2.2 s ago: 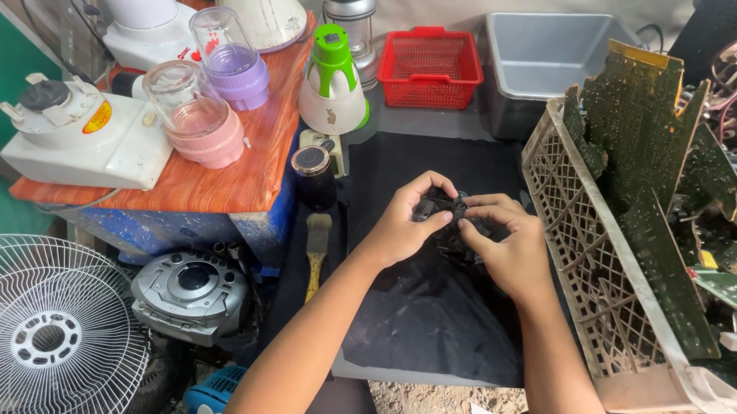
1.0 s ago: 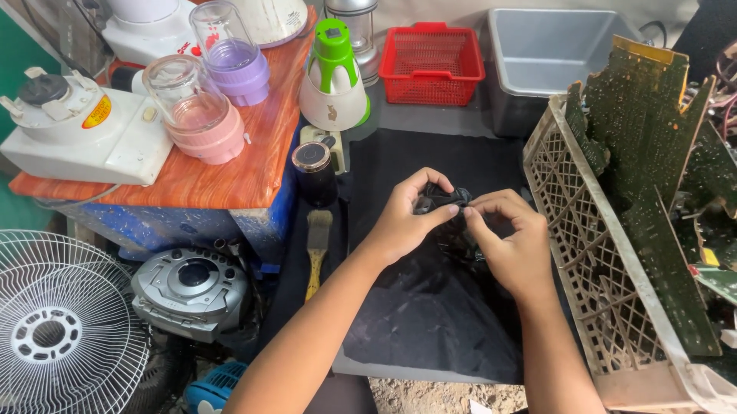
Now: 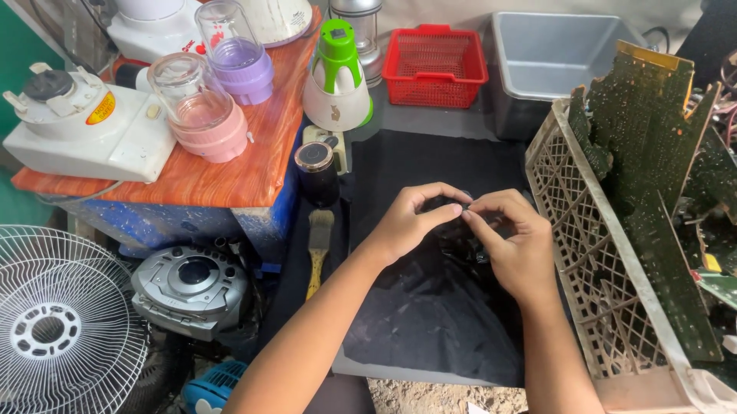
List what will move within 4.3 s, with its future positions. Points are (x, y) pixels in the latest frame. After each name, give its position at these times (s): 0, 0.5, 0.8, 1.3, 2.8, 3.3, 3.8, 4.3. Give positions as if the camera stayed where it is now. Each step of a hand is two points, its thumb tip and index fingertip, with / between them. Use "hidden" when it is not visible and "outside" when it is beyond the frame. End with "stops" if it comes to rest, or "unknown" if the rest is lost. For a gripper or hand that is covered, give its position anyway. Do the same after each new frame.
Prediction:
left hand: (458, 205)/(473, 197) (456, 207)/(461, 200) (456, 208)/(460, 202) (460, 204)/(462, 207) (458, 208)/(459, 208) (456, 208)/(463, 207) stops
right hand: (466, 213)/(470, 212) (477, 212)/(479, 208) (466, 218)/(471, 215) (466, 215)/(470, 214) (481, 206)/(479, 207) (477, 209)/(484, 203) (476, 208)/(482, 203) (469, 218)/(467, 211)

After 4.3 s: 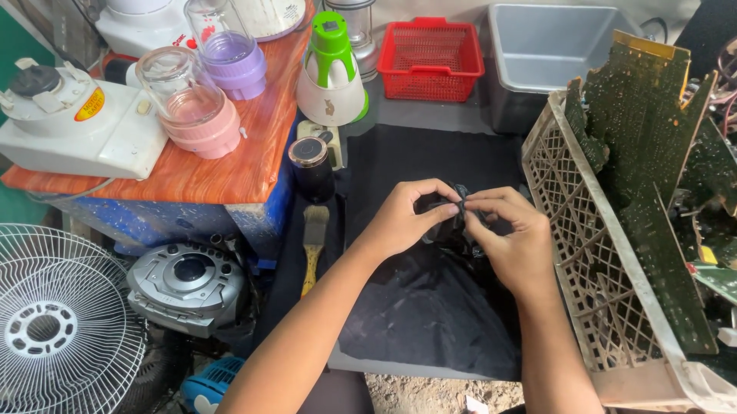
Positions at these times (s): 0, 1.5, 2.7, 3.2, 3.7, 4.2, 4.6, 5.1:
left hand: (458, 204)/(462, 200) (454, 200)/(461, 201) (455, 191)/(458, 198) (462, 198)/(461, 207) (461, 199)/(458, 211) (460, 202)/(460, 205) (468, 217)/(469, 206) (462, 221)/(465, 214)

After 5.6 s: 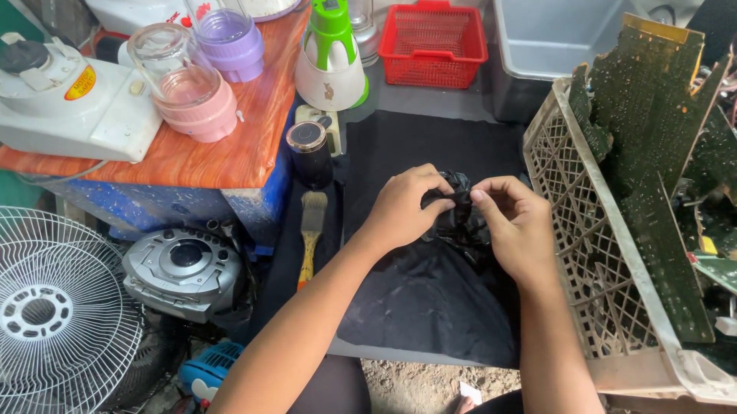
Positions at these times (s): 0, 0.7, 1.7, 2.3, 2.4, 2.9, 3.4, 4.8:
left hand: (450, 202)/(452, 196) (454, 190)/(458, 193) (456, 189)/(460, 196) (459, 192)/(464, 195) (458, 192)/(462, 193) (460, 194)/(463, 196) (458, 186)/(462, 191) (454, 201)/(463, 193)

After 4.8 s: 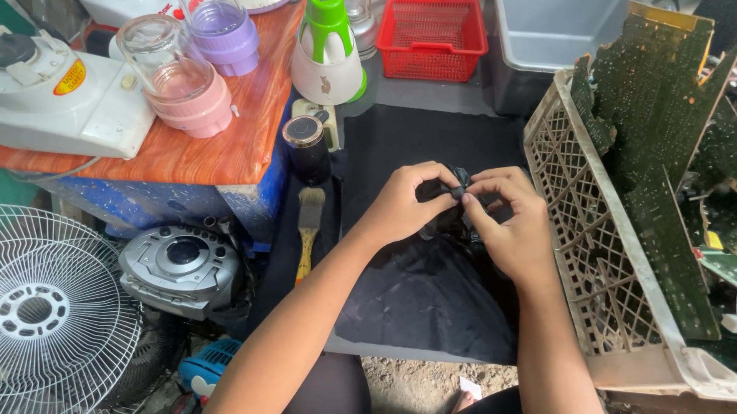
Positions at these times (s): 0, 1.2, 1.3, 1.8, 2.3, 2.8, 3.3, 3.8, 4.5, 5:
left hand: (454, 196)/(463, 188) (462, 184)/(465, 189) (461, 185)/(464, 189) (456, 188)/(463, 189) (458, 176)/(467, 182) (457, 183)/(466, 181) (458, 201)/(456, 194) (463, 197)/(468, 195) (464, 207)/(458, 194) (454, 188)/(460, 188)
right hand: (465, 195)/(469, 193) (475, 184)/(473, 189) (473, 184)/(470, 189) (469, 189)/(466, 191) (468, 190)/(469, 193) (467, 189)/(470, 193) (477, 189)/(476, 196) (474, 188)/(473, 192) (469, 192)/(468, 193) (468, 190)/(462, 196)

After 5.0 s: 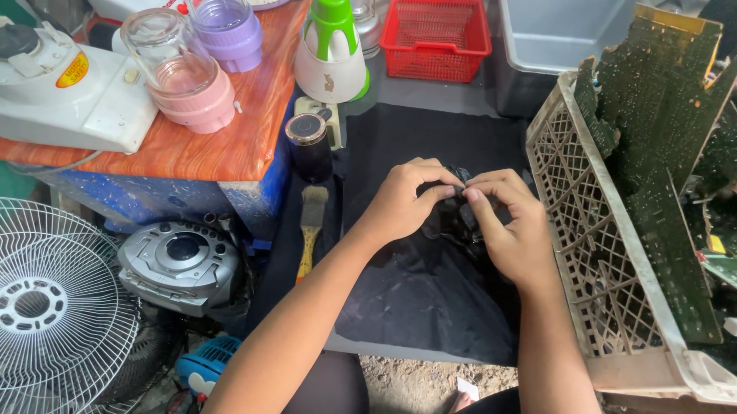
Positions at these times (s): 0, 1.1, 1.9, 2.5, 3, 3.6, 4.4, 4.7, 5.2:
left hand: (457, 188)/(462, 187) (460, 188)/(473, 178) (464, 191)/(464, 191) (451, 176)/(466, 171) (458, 192)/(464, 190) (459, 183)/(462, 190) (463, 181)/(463, 193) (466, 182)/(466, 192) (472, 200)/(473, 192)
right hand: (470, 190)/(464, 196) (486, 183)/(478, 182) (469, 196)/(476, 191) (477, 188)/(472, 186) (471, 191)/(475, 193) (472, 192)/(472, 189) (472, 196)/(470, 199) (468, 197)/(471, 199) (481, 188)/(481, 190)

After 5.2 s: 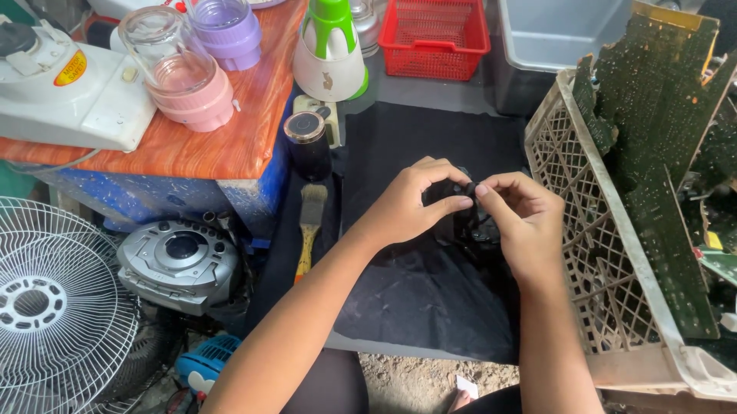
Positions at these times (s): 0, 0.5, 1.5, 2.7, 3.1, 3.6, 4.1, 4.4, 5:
left hand: (470, 198)/(471, 190) (458, 195)/(457, 183) (469, 195)/(468, 192) (463, 184)/(465, 183) (463, 187)/(467, 184) (463, 193)/(466, 189) (454, 187)/(450, 188) (452, 187)/(447, 188) (456, 197)/(464, 181)
right hand: (480, 186)/(480, 188) (481, 192)/(478, 192) (483, 187)/(475, 193) (473, 188)/(478, 185) (471, 191)/(471, 188) (478, 189)/(476, 191) (494, 182)/(489, 188) (499, 183)/(494, 187) (463, 193)/(478, 193)

